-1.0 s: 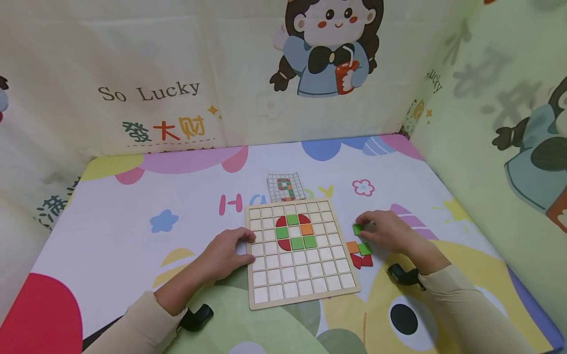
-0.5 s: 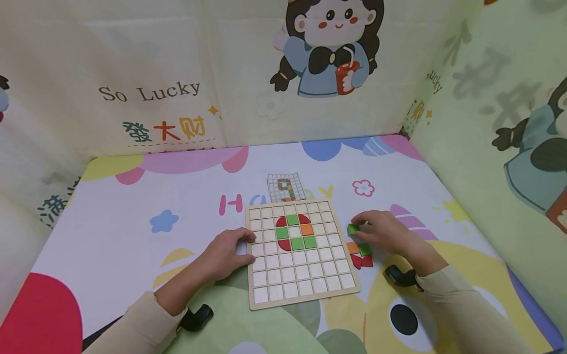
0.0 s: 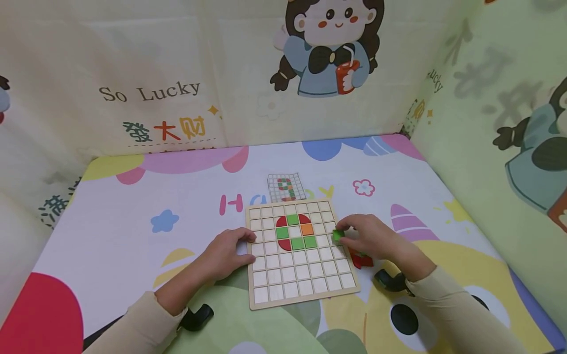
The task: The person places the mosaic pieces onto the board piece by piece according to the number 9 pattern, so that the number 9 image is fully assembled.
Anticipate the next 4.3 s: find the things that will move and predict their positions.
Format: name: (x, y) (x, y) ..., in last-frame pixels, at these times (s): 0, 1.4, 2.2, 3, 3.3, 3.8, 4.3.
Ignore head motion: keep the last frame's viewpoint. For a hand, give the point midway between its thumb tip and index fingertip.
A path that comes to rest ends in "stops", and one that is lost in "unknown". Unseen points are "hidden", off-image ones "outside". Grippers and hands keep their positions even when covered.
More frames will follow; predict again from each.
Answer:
green square tile: (338, 236) (317, 252) (313, 254) stops
right hand: (339, 238) (317, 258) (314, 260) (314, 259) (314, 260) (313, 257) (329, 244)

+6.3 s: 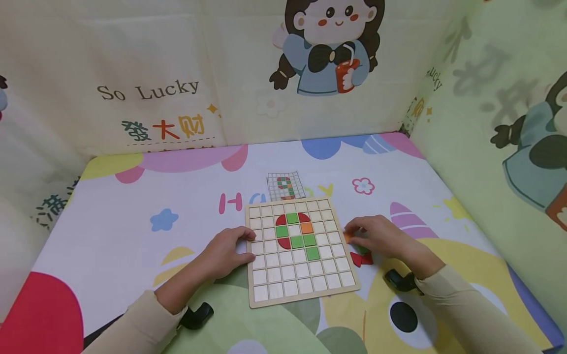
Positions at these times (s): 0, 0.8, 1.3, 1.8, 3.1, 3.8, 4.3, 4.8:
orange square tile: (348, 238) (347, 234) (341, 235) (330, 238) (316, 256) (314, 263) stops
right hand: (349, 239) (348, 236) (342, 238) (331, 241) (314, 261) (313, 266) (314, 269) (314, 271)

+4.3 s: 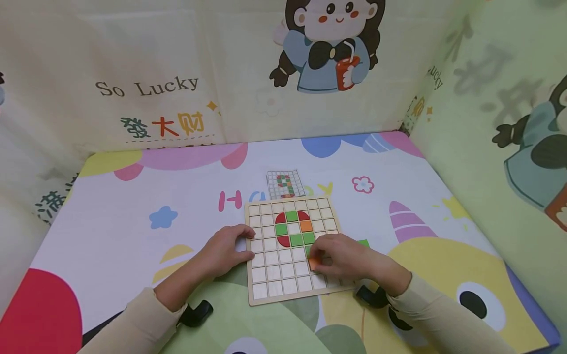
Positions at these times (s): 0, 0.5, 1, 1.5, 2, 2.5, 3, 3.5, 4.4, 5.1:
red quarter-circle tile: (366, 258) (366, 258) (366, 258) (366, 258) (366, 258) (366, 258) (366, 258) (366, 258) (366, 254) (366, 244)
right hand: (313, 267) (313, 269) (313, 270) (312, 270) (311, 270) (329, 249) (349, 243) (360, 246) (364, 255) (363, 248)

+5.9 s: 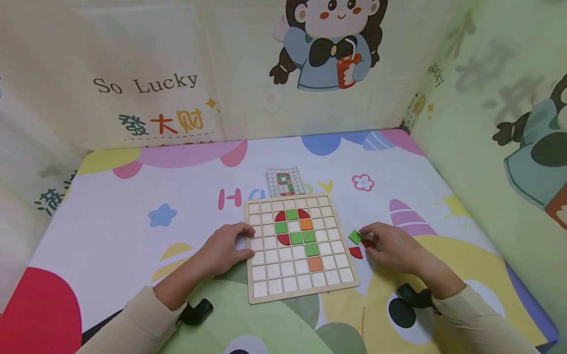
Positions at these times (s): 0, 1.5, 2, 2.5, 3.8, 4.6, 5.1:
red quarter-circle tile: (368, 243) (367, 238) (367, 236) (362, 235) (336, 247) (323, 257) (320, 264)
right hand: (364, 245) (368, 242) (367, 241) (362, 241) (335, 252) (322, 262) (319, 270)

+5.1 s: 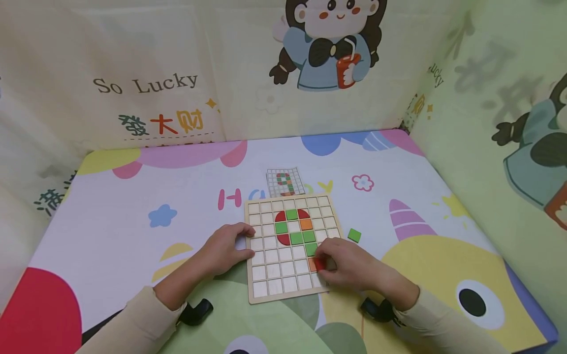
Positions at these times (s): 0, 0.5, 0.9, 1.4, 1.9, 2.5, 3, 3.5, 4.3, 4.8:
red quarter-circle tile: (320, 264) (319, 268) (318, 271) (317, 278) stops
right hand: (318, 270) (317, 273) (314, 276) (315, 283) (316, 283) (316, 281) (318, 276) (324, 265) (349, 239) (352, 236)

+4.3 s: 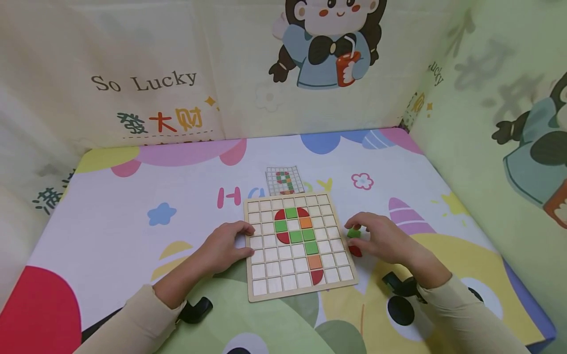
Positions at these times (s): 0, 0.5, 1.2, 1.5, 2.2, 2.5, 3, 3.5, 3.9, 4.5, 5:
green square tile: (353, 233) (353, 232) (354, 232) (354, 231) (353, 229) (353, 229) (352, 227) (349, 227) (345, 230) (335, 234) (325, 237)
right hand: (349, 238) (351, 235) (355, 235) (354, 235) (355, 232) (355, 232) (354, 230) (351, 230) (345, 233) (337, 236) (326, 241)

